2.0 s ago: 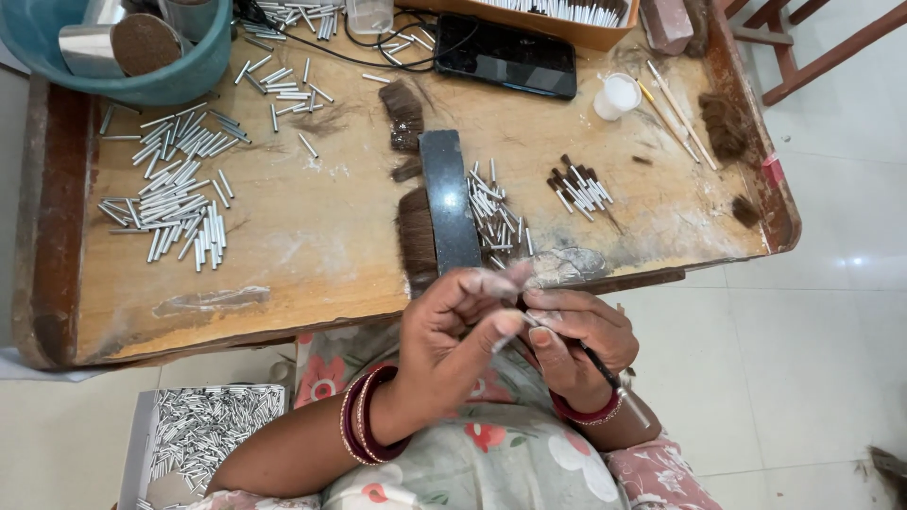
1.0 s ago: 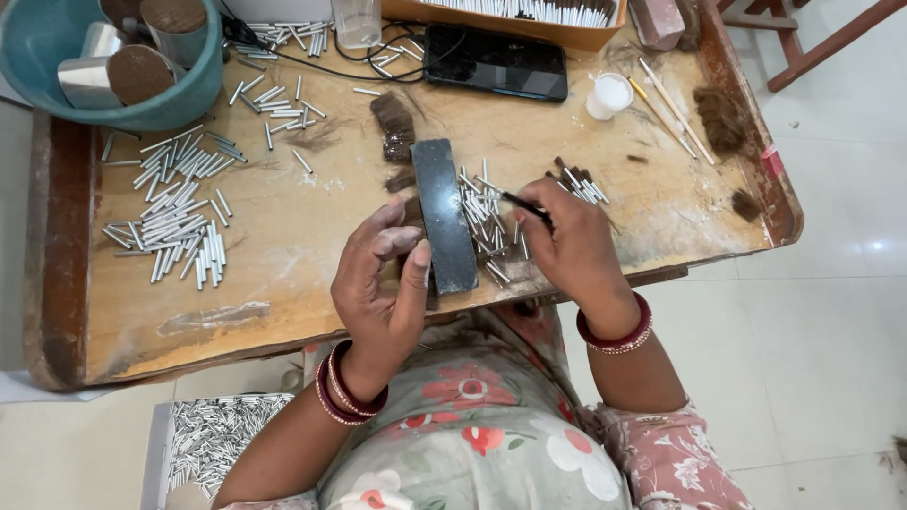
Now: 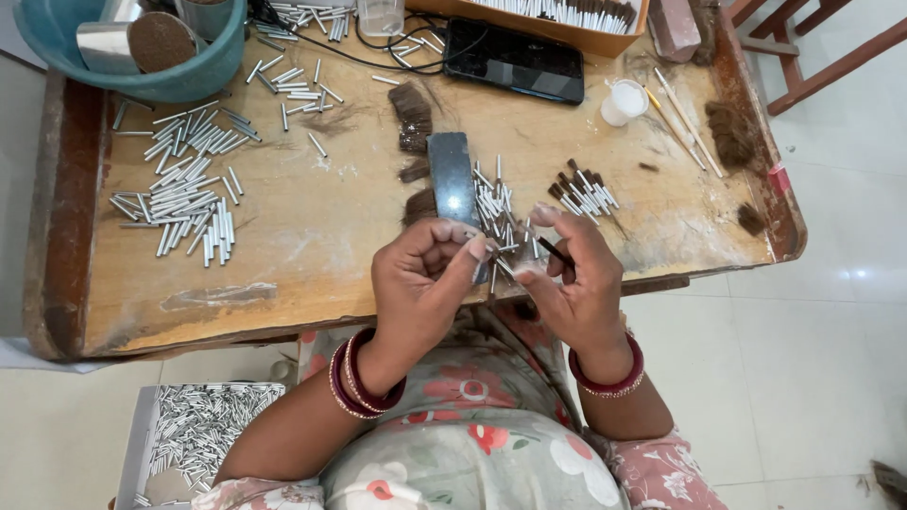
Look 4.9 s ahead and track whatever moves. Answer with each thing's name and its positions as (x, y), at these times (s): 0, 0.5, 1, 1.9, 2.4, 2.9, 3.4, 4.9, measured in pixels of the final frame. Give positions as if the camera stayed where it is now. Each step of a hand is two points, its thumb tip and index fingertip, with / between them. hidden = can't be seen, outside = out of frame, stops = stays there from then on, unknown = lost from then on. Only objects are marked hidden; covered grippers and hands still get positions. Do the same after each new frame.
thin black-handled tool with metal tip: (561, 256) (538, 281) (521, 287) (590, 368) (603, 257) (571, 242) (539, 292) (591, 377)
metal ferrule with brown bristles: (500, 262) (478, 260) (476, 265) (516, 320) (563, 218) (555, 212) stops
metal ferrule with brown bristles: hidden hidden hidden hidden hidden hidden (479, 260) (522, 325)
left hand: (477, 245)/(477, 244) (467, 255)/(470, 252) (471, 263)/(472, 271) (502, 314)/(512, 310) (469, 251)/(454, 218) (467, 258)/(461, 244) (474, 261)/(477, 258) (506, 325)/(506, 314)
right hand: (518, 264)/(545, 213) (538, 283)/(542, 269) (521, 286)/(529, 277) (531, 331)/(538, 318) (575, 238)/(579, 231) (556, 243)/(562, 237) (538, 297)/(534, 271) (532, 340)/(540, 330)

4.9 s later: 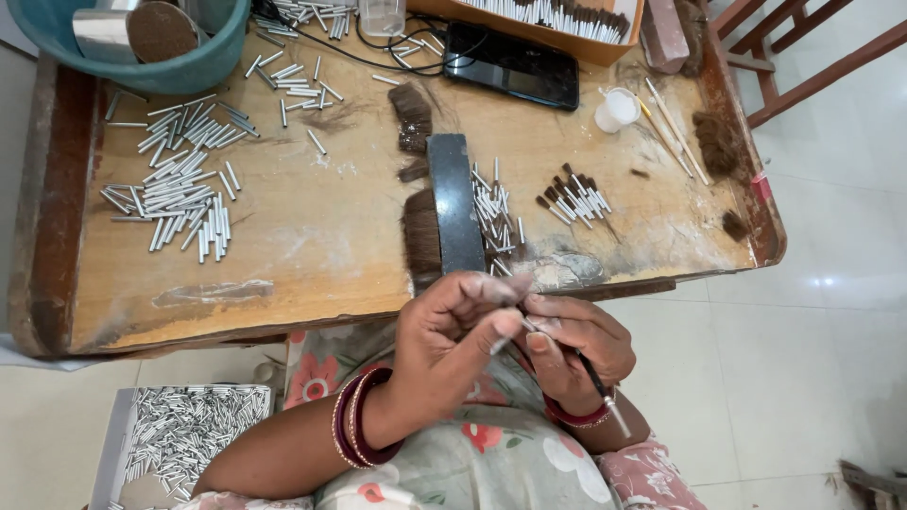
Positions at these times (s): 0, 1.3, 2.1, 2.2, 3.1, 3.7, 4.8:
thin black-handled tool with metal tip: (590, 371) (586, 243) (543, 292) (536, 290) (529, 296) (602, 369) (547, 224)
metal ferrule with brown bristles: hidden (552, 221) (476, 261) (479, 268) (480, 274) (524, 322) (559, 175)
left hand: (507, 318)/(507, 308) (489, 251)/(489, 235) (464, 261)/(472, 259) (468, 263)/(471, 260) (477, 277)/(480, 277) (502, 307)/(508, 310) (437, 230)/(425, 208)
right hand: (531, 334)/(539, 324) (557, 228)/(567, 228) (534, 296)/(547, 267) (535, 291)/(543, 278) (531, 299)/(538, 288) (537, 333)/(544, 322) (536, 223)/(537, 216)

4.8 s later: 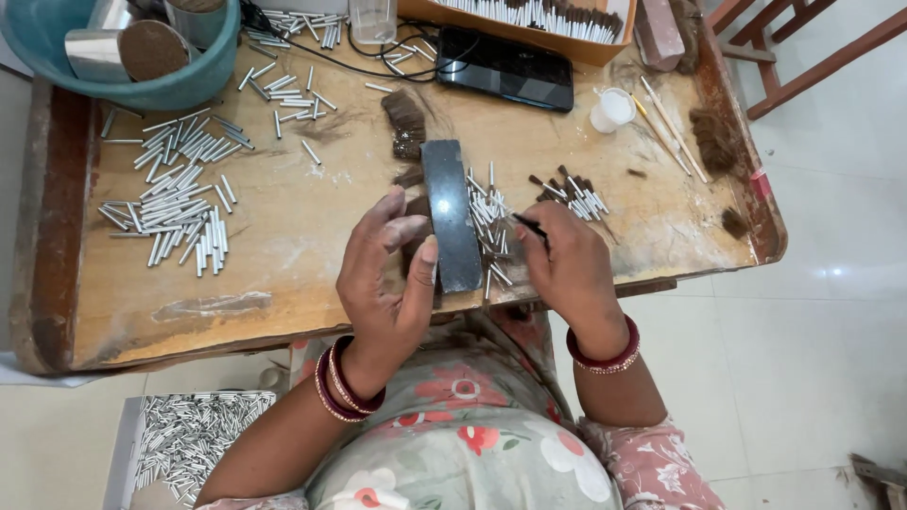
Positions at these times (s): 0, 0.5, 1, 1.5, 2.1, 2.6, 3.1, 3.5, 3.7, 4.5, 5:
thin black-handled tool with metal tip: (537, 229) (571, 344) (537, 299) (520, 299) (571, 359) (562, 376) (592, 206) (532, 165) (537, 209) (516, 293) (513, 302)
metal ferrule with brown bristles: hidden (505, 296) (465, 262) (471, 274) (504, 325) (506, 313) hidden hidden hidden hidden hidden
metal ferrule with brown bristles: hidden hidden hidden hidden hidden hidden hidden hidden (497, 199) (474, 274) (467, 278)
left hand: (426, 240)/(413, 219) (501, 300)/(505, 302) (454, 265)/(459, 257) (472, 278)/(472, 280) (488, 322)/(492, 316) (511, 331)/(510, 322) (434, 238)/(419, 210) (431, 235)/(425, 216) (445, 243)/(441, 229) (461, 271)/(464, 272) (468, 282)/(468, 286)
right hand: (526, 228)/(526, 222) (518, 301)/(526, 306) (531, 302)/(532, 275) (520, 301)/(525, 291) (518, 336)/(524, 322) (513, 338)/(525, 329) (570, 196)/(579, 191) (503, 166)/(513, 160) (497, 207)/(516, 181) (520, 295)/(524, 284) (514, 301)/(518, 294)

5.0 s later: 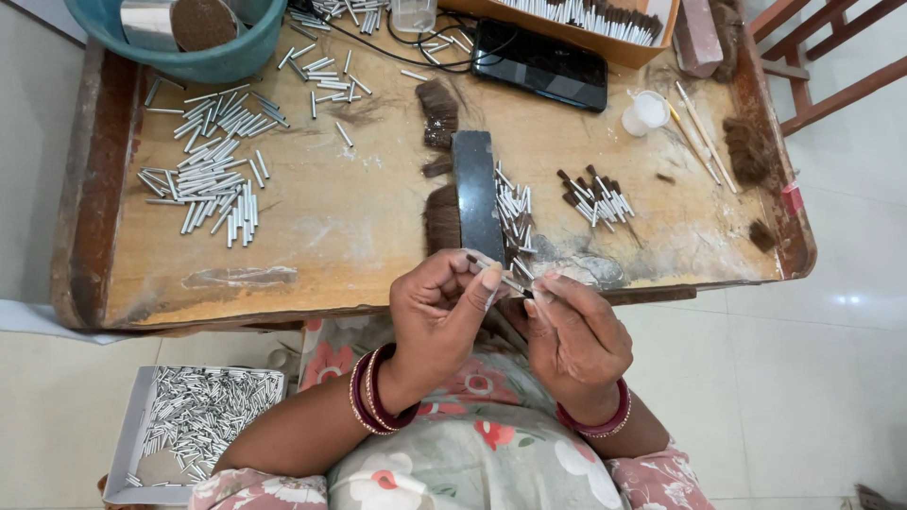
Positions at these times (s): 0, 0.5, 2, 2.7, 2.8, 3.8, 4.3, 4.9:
thin black-handled tool with metal tip: (534, 297) (588, 352) (588, 242) (550, 290) (549, 290) (594, 354) (580, 370) (578, 242)
metal ferrule with brown bristles: (490, 271) (530, 313) hidden (573, 218) (573, 218) (573, 218) (573, 218) hidden
metal ferrule with brown bristles: hidden hidden (547, 228) (503, 263) (504, 266) (533, 316) (527, 314) hidden
left hand: (491, 274)/(490, 279) (526, 319)/(516, 302) (468, 231)/(463, 208) (492, 259)/(494, 257) (495, 261)/(494, 260) (517, 313)/(521, 306) (532, 325)/(533, 330) (440, 219)/(431, 199)
right hand: (535, 297)/(540, 290) (537, 330)/(545, 316) (557, 231)/(571, 225) (548, 290)/(557, 277) (548, 290)/(557, 278) (545, 329)/(552, 315) (535, 337)/(546, 327) (546, 233)/(557, 227)

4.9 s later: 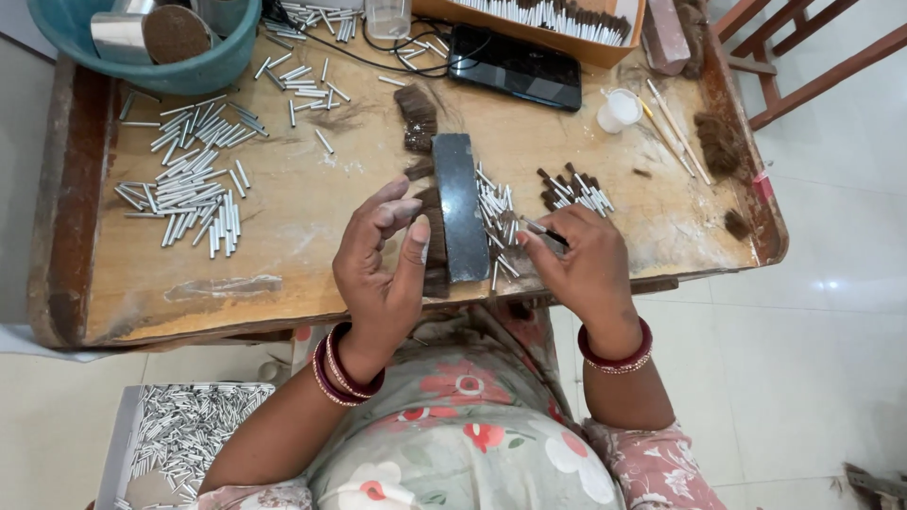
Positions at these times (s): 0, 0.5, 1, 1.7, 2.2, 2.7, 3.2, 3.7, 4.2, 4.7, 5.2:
thin black-handled tool with metal tip: (560, 241) (558, 230) (576, 291) (539, 280) (524, 284) (586, 351) (573, 364) (582, 201) (562, 244) (576, 332) (542, 285)
metal ferrule with brown bristles: hidden hidden (529, 265) (480, 247) (480, 261) (516, 312) (512, 299) hidden hidden hidden hidden
metal ferrule with brown bristles: hidden hidden hidden hidden hidden hidden hidden hidden (516, 238) (517, 291) (473, 255)
left hand: (422, 225)/(412, 206) (440, 228)/(433, 216) (521, 256)/(529, 252) (468, 251)/(472, 246) (483, 267)/(480, 271) (502, 303)/(502, 305) (515, 313)/(518, 322) (443, 215)/(437, 190) (458, 255)/(460, 245) (504, 294)/(509, 293) (460, 257)/(464, 256)
right hand: (528, 233)/(539, 227) (545, 240)/(550, 228) (535, 266)/(548, 266) (537, 287)/(536, 259) (521, 285)/(529, 278) (528, 325)/(537, 313) (527, 328)/(539, 322) (548, 193)/(556, 179) (526, 235)/(539, 232) (521, 307)/(533, 301) (536, 289)/(543, 270)

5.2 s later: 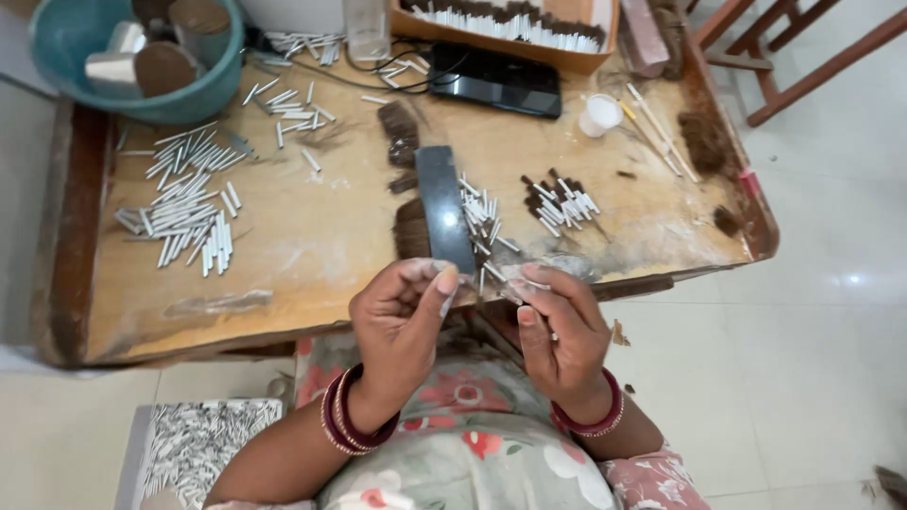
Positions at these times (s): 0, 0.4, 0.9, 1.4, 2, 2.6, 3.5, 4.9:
thin black-handled tool with metal tip: (526, 303) (509, 304) (528, 315) (564, 360) (551, 351) (552, 256) (510, 304) (561, 307)
metal ferrule with brown bristles: (456, 276) (469, 287) (446, 282) (497, 330) (495, 317) hidden hidden hidden
metal ferrule with brown bristles: hidden hidden hidden hidden hidden hidden (465, 284) (504, 281)
left hand: (444, 278)/(448, 277) (457, 287)/(457, 284) (448, 288)/(455, 283) (472, 319)/(478, 321) (500, 330)/(515, 322) (446, 267)/(446, 251) (466, 288)/(468, 293) (488, 301)/(482, 277)
right hand: (519, 307)/(526, 288) (506, 304)/(513, 299) (492, 312)/(509, 292) (512, 343)/(522, 331) (508, 340)/(509, 319) (521, 250)/(530, 239) (506, 302)/(509, 292) (530, 291)/(535, 277)

